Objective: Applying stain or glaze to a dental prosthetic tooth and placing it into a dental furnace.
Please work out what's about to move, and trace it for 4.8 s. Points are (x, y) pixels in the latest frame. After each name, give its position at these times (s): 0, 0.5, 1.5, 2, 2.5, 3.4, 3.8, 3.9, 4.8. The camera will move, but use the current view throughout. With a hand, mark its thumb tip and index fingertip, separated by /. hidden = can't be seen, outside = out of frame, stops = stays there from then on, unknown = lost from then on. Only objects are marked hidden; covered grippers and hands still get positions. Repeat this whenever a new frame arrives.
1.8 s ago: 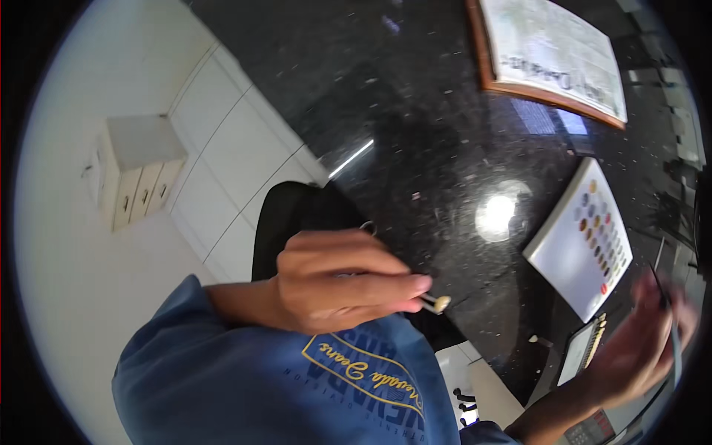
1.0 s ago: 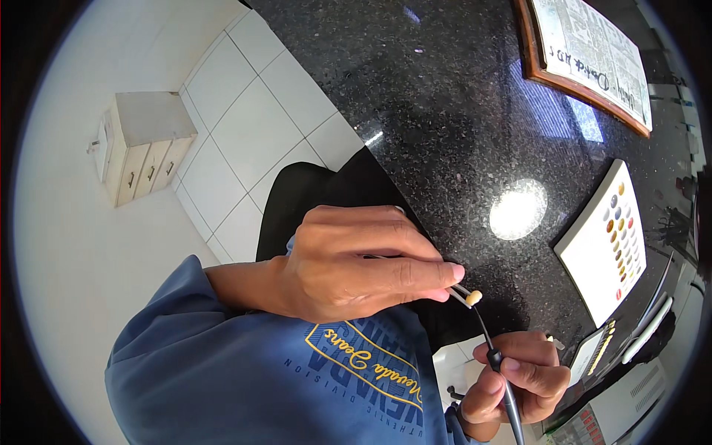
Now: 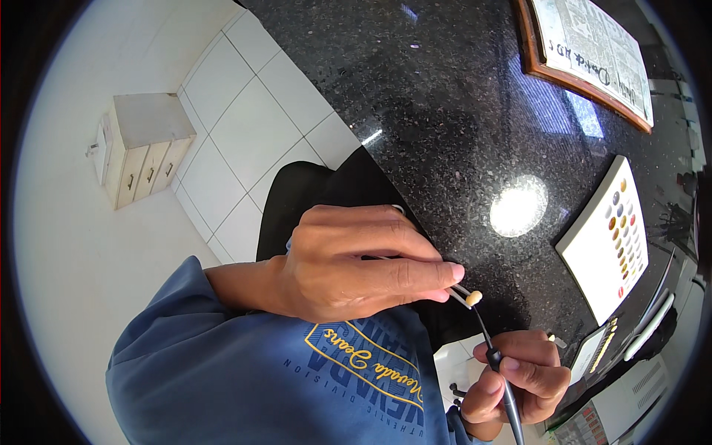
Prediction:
ivory prosthetic tooth: (474, 298) (474, 298) (475, 298) (468, 296) (442, 299) (469, 311) stops
metal locking forceps: (457, 291) (457, 292) (458, 292) (452, 292) (428, 293) (452, 306) stops
fine brush with gray handle: (504, 384) (512, 387) (529, 393) (681, 305) (671, 254) (597, 415) (516, 402) (511, 398) (509, 393)

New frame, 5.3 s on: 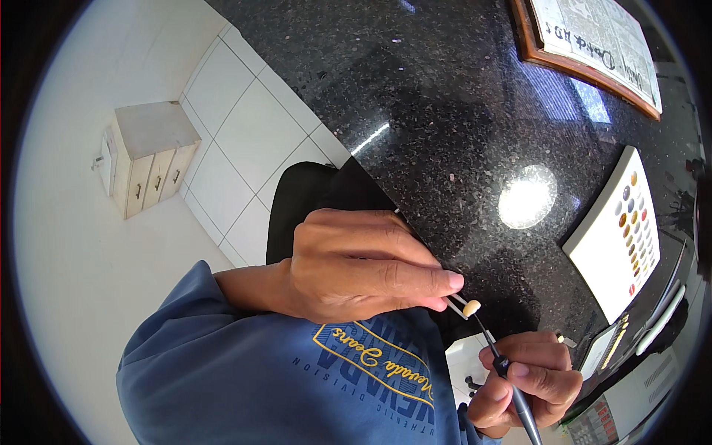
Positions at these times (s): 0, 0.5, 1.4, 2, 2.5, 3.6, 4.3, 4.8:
ivory prosthetic tooth: (471, 308) (466, 313) (464, 314) (467, 312) (468, 309) (466, 295) (463, 297) (468, 294)
fine brush with gray handle: (515, 392) (518, 393) (517, 390) (521, 399) (510, 395) (500, 398) (498, 392) (518, 402)
left hand: (438, 303)/(463, 279) (438, 304)/(455, 287) (437, 303)/(453, 288) (434, 305)/(454, 288) (438, 302)/(454, 279) (442, 306)/(447, 283) stops
right hand: (484, 382)/(523, 369) (486, 377)/(525, 369) (483, 379)/(522, 368) (497, 395)/(532, 371) (478, 391)/(519, 372) (472, 380)/(511, 374) (468, 375)/(505, 367) (489, 389)/(523, 378)

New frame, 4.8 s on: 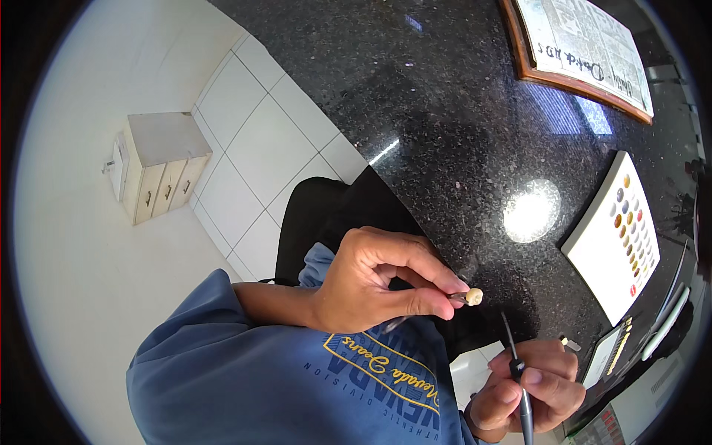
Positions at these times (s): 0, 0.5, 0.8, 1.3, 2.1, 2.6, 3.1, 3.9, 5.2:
ivory prosthetic tooth: (474, 296) (475, 271) (474, 268) (474, 266) (483, 299) (481, 300) (482, 309) (478, 304) (481, 293)
metal locking forceps: (456, 297) (426, 340) (424, 340) (421, 337) (465, 299) (465, 300) (468, 307) (464, 302) (470, 296)
fine brush with gray handle: (524, 396) (488, 386) (485, 378) (484, 373) (537, 406) (510, 410) (524, 389) stops
left hand: (455, 311)/(453, 288) (440, 303)/(455, 289) (436, 302)/(455, 287) (433, 298)/(453, 286) (457, 311)/(464, 288) (459, 314)/(465, 288) (461, 316)/(467, 293) (458, 314)/(463, 289) (467, 301)/(467, 289)
right hand: (496, 383)/(528, 373) (466, 365)/(508, 373) (467, 358)/(499, 361) (467, 350)/(498, 357) (508, 406)/(537, 374) (468, 396)/(501, 382) (495, 378)/(529, 361) (494, 371)/(529, 357) (509, 371)/(533, 356)

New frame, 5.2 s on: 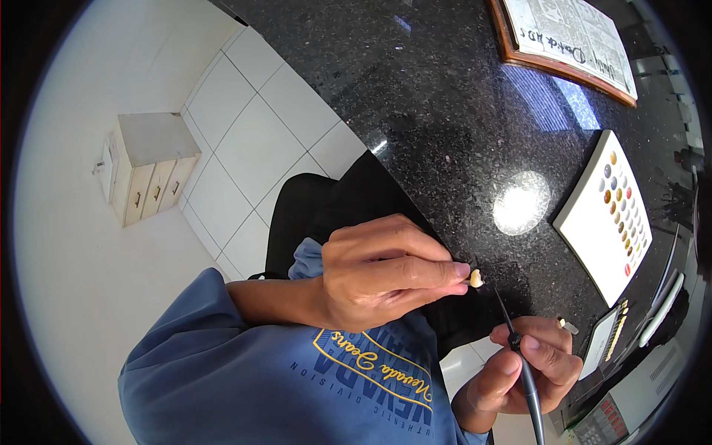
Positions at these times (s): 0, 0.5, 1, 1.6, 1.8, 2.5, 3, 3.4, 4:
ivory prosthetic tooth: (476, 278) (409, 261) (451, 296) (462, 335) (460, 342) (458, 344) (467, 322) (475, 301) (475, 308)
metal locking forceps: (465, 281) (400, 294) (450, 322) (471, 340) (468, 346) (465, 347) (463, 327) (453, 312) hidden
fine brush with gray handle: (525, 369) (545, 424) (560, 344) (519, 388) (517, 389) (519, 387) (571, 371) (565, 369) (520, 382)
tooth shade guide tab: (567, 326) (567, 326) (556, 295) (492, 345) (484, 350) (480, 356) (578, 304) (586, 302) (586, 302)
left hand: (462, 288)/(462, 273) (405, 278)/(410, 272) (451, 314)/(466, 305) (464, 349)/(478, 338) (461, 355)/(474, 347) (458, 359)/(471, 347) (469, 335)/(482, 326) (474, 304)/(486, 293) (477, 311)/(488, 299)
right hand: (511, 354)/(533, 340) (557, 383)/(573, 373) (568, 306)/(577, 307) (495, 351)/(506, 354) (487, 357)/(499, 358) (482, 360)/(500, 358) (577, 319)/(585, 318) (555, 373)/(591, 315) (497, 371)/(526, 364)

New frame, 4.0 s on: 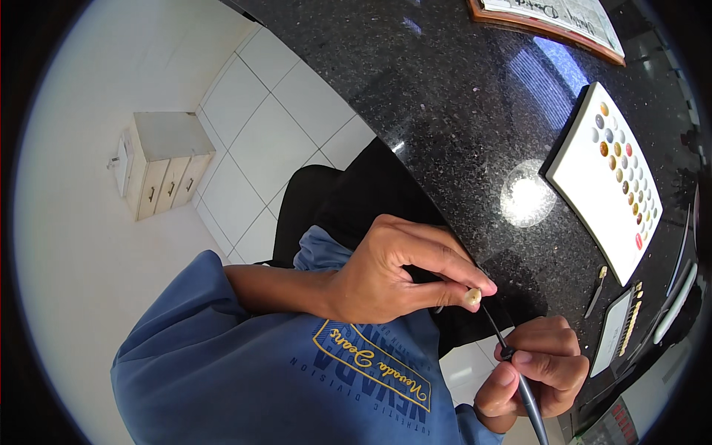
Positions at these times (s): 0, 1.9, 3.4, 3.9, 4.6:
ivory prosthetic tooth: (473, 296) (474, 298) (453, 299) (430, 290) (427, 299)
fine brush with gray handle: (521, 380) hidden (676, 324) (681, 174) (682, 177)
left hand: (475, 299)/(487, 285) (475, 299)/(488, 288) (459, 295)/(476, 287) (442, 287)/(462, 268) (437, 296)/(457, 275)

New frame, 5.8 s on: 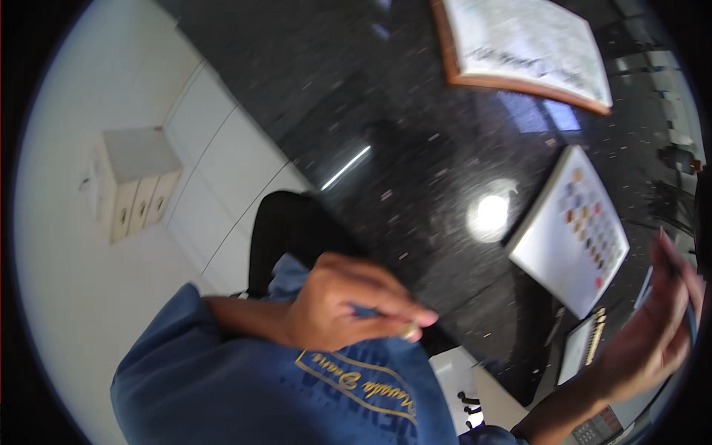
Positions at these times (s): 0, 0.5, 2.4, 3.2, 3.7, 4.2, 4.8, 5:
ivory prosthetic tooth: (411, 332) (402, 312) (404, 308) (406, 309) (408, 309) stops
fine brush with gray handle: (686, 306) (447, 398) (449, 384) (452, 389) stops
left hand: (409, 330)/(428, 312) (404, 318)/(414, 306) (408, 310)/(415, 299) stops
right hand: (673, 281)/(664, 258) (423, 380)/(456, 383) (423, 371)/(458, 367) (428, 373)/(459, 372) (424, 373)/(456, 374) (425, 374)/(454, 375) stops

